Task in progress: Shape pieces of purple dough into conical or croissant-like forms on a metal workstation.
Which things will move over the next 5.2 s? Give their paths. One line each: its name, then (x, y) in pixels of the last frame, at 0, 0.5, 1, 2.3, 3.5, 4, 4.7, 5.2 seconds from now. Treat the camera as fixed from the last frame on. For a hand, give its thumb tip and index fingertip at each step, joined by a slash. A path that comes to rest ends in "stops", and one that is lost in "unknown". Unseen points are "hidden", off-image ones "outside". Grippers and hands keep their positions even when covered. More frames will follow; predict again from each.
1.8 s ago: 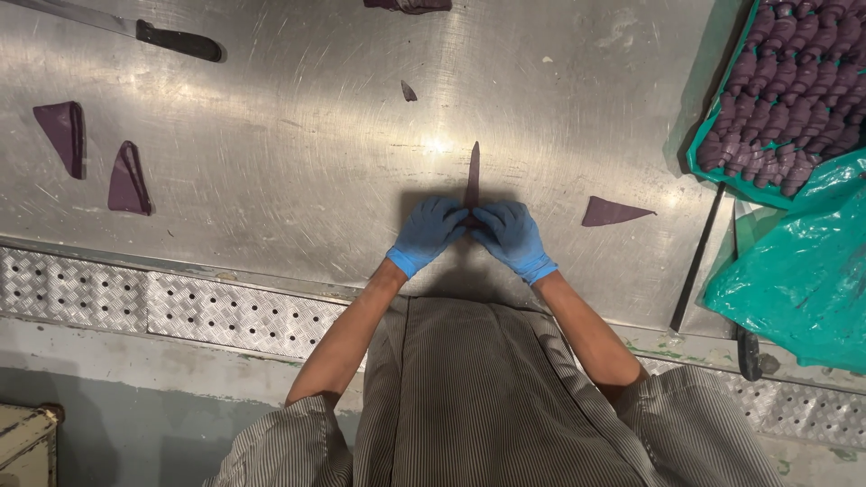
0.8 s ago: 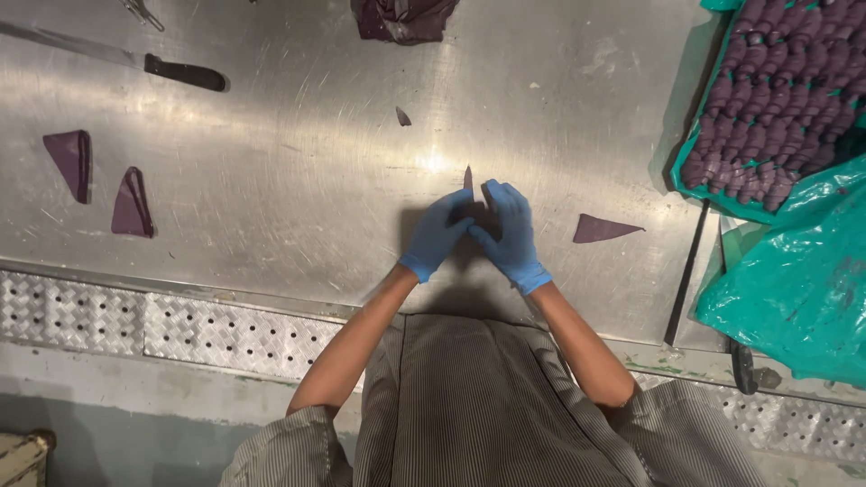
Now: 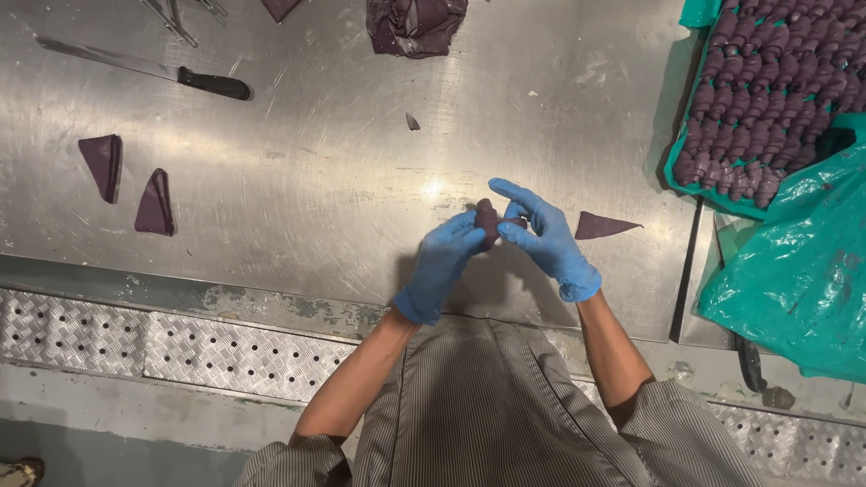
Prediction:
purple dough piece: (489, 223) (495, 226) (502, 226) (503, 225) outside outside outside hidden
purple dough piece: (599, 226) (599, 226) (599, 226) (599, 226) (599, 226) (597, 195) (594, 154) (515, 228)
left hand: (477, 230)/(487, 217) (489, 232)/(503, 218) (491, 232)/(508, 211) (500, 233)/(512, 212) (555, 242)/(560, 206) unknown
right hand: (500, 231)/(495, 186) (506, 233)/(504, 185) (515, 227)/(514, 180) (520, 225)/(520, 181) (846, 64)/(834, 72) outside (718, 111)/(694, 113) (526, 205)/(501, 204)

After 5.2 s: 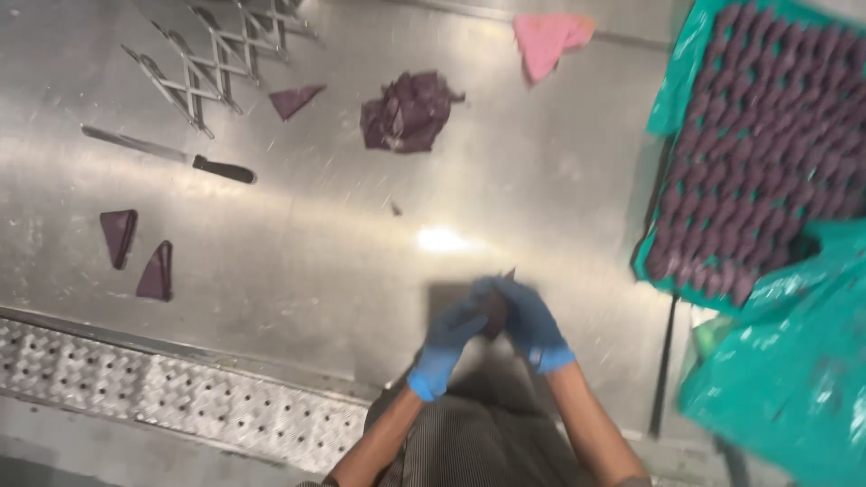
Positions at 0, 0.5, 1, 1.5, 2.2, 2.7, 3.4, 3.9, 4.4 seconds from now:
purple dough piece: (497, 308) (444, 318) (440, 318) (438, 328) (445, 339) (447, 329) (451, 297) (450, 306) (461, 329)
left hand: (481, 324)/(484, 312) (436, 339)/(444, 329) (432, 319)/(438, 316) (430, 342)/(435, 335) (436, 364)/(435, 352) (454, 399)/(454, 353) (460, 400)/(456, 349) (463, 396)/(456, 348) (450, 380)/(456, 342)
right hand: (510, 287)/(488, 283) (462, 316)/(447, 312) (453, 324)/(446, 328) (444, 349)/(437, 351) (451, 319)/(439, 319) (451, 313)/(443, 312) (463, 230)/(456, 233) (466, 208)/(462, 205) (459, 379)/(473, 351)

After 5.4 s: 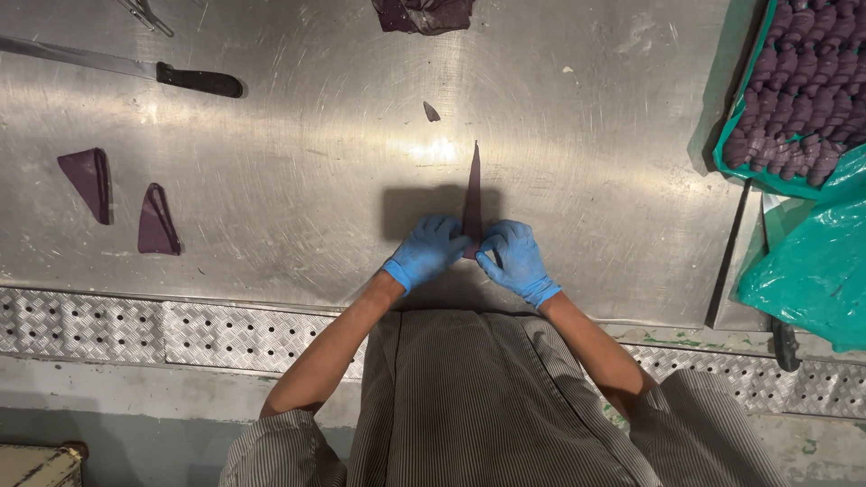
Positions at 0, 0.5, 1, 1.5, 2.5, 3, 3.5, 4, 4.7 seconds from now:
purple dough piece: (472, 219) (471, 220) (474, 219) (473, 212) (473, 218) (473, 212) (472, 217) (468, 209) (496, 218)
left hand: (456, 253)/(458, 245) (450, 251)/(451, 238) (464, 251)/(461, 246) (466, 246)/(465, 230) (456, 244)/(463, 232) (465, 242)/(468, 226) (465, 237)/(467, 218) (467, 231)/(481, 201) (491, 227)/(501, 213)
right hand: (480, 257)/(486, 249) (485, 256)/(487, 244) (476, 256)/(486, 245) (475, 253)/(477, 241) (481, 248)/(481, 233) (474, 245)/(476, 232) (471, 240)/(475, 222) (472, 234)/(478, 210) (499, 232)/(499, 187)

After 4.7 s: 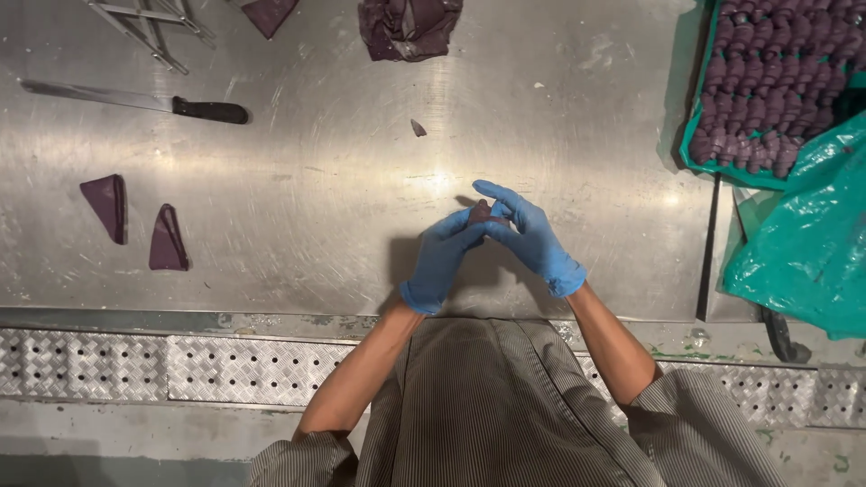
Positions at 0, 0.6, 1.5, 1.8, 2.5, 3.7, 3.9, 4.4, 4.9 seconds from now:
purple dough piece: (482, 216) (517, 227) (532, 231) (531, 229) (531, 225) (591, 189) (658, 137) outside outside
left hand: (478, 226)/(487, 213) (507, 237)/(520, 224) (524, 237)/(539, 215) (525, 237)/(536, 212) (528, 236)/(540, 212) (580, 179)/(577, 143) (593, 140)/(569, 94) (526, 211)/(511, 173) (506, 223)/(502, 190)
right hand: (486, 229)/(482, 186) (526, 234)/(524, 190) (546, 231)/(545, 190) (543, 231)/(543, 189) (548, 226)/(551, 184) (604, 194)/(589, 172) (676, 123)/(657, 129) outside outside

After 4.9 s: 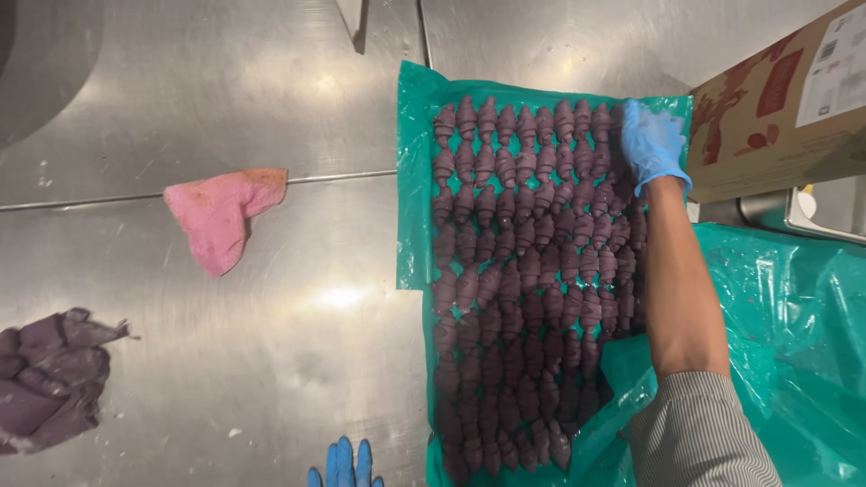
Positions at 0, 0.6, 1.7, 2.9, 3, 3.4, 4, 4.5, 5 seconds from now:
left hand: (379, 461)/(369, 424) (333, 442)/(328, 428) outside outside outside outside outside outside outside
right hand: (637, 102)/(640, 117) (378, 330)/(375, 317) outside outside outside outside/(345, 484) outside outside outside

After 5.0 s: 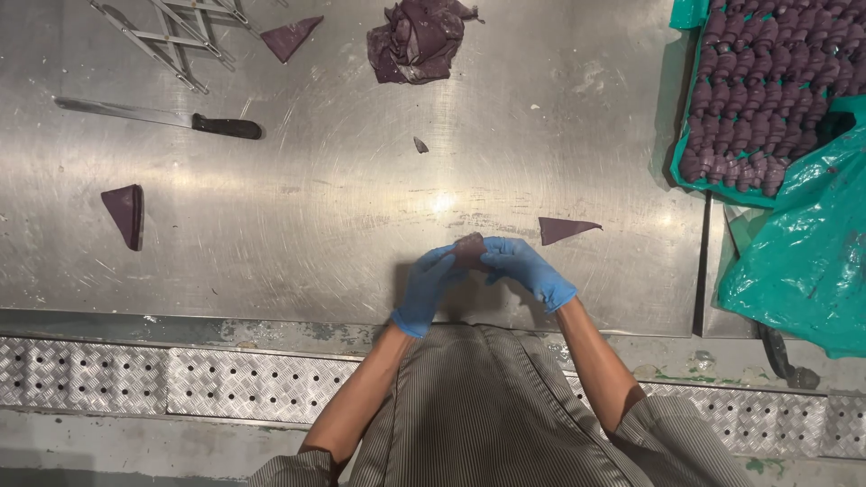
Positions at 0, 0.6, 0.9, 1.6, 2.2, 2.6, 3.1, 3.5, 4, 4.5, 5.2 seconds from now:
purple dough triangle: (468, 250) (474, 256) (463, 257) (464, 253) (442, 245) (449, 257) (469, 263) (463, 270) (466, 270) stops
left hand: (450, 258)/(459, 249) (476, 269)/(464, 244) (473, 276)/(452, 261) (490, 313)/(474, 273) (492, 322)/(467, 283) (480, 324)/(469, 288) (458, 304)/(453, 273) (449, 308)/(448, 289) (461, 290)/(456, 275) (455, 306)/(454, 293) (467, 293)/(463, 278)
right hand: (483, 257)/(472, 254) (482, 236)/(463, 239) (467, 234)/(456, 233) (460, 231)/(452, 233) (416, 165)/(409, 174) (422, 165)/(416, 168) (481, 313)/(486, 272) (481, 305)/(481, 285) (475, 293)/(481, 283) (481, 305)/(483, 288) (478, 303)/(481, 289)

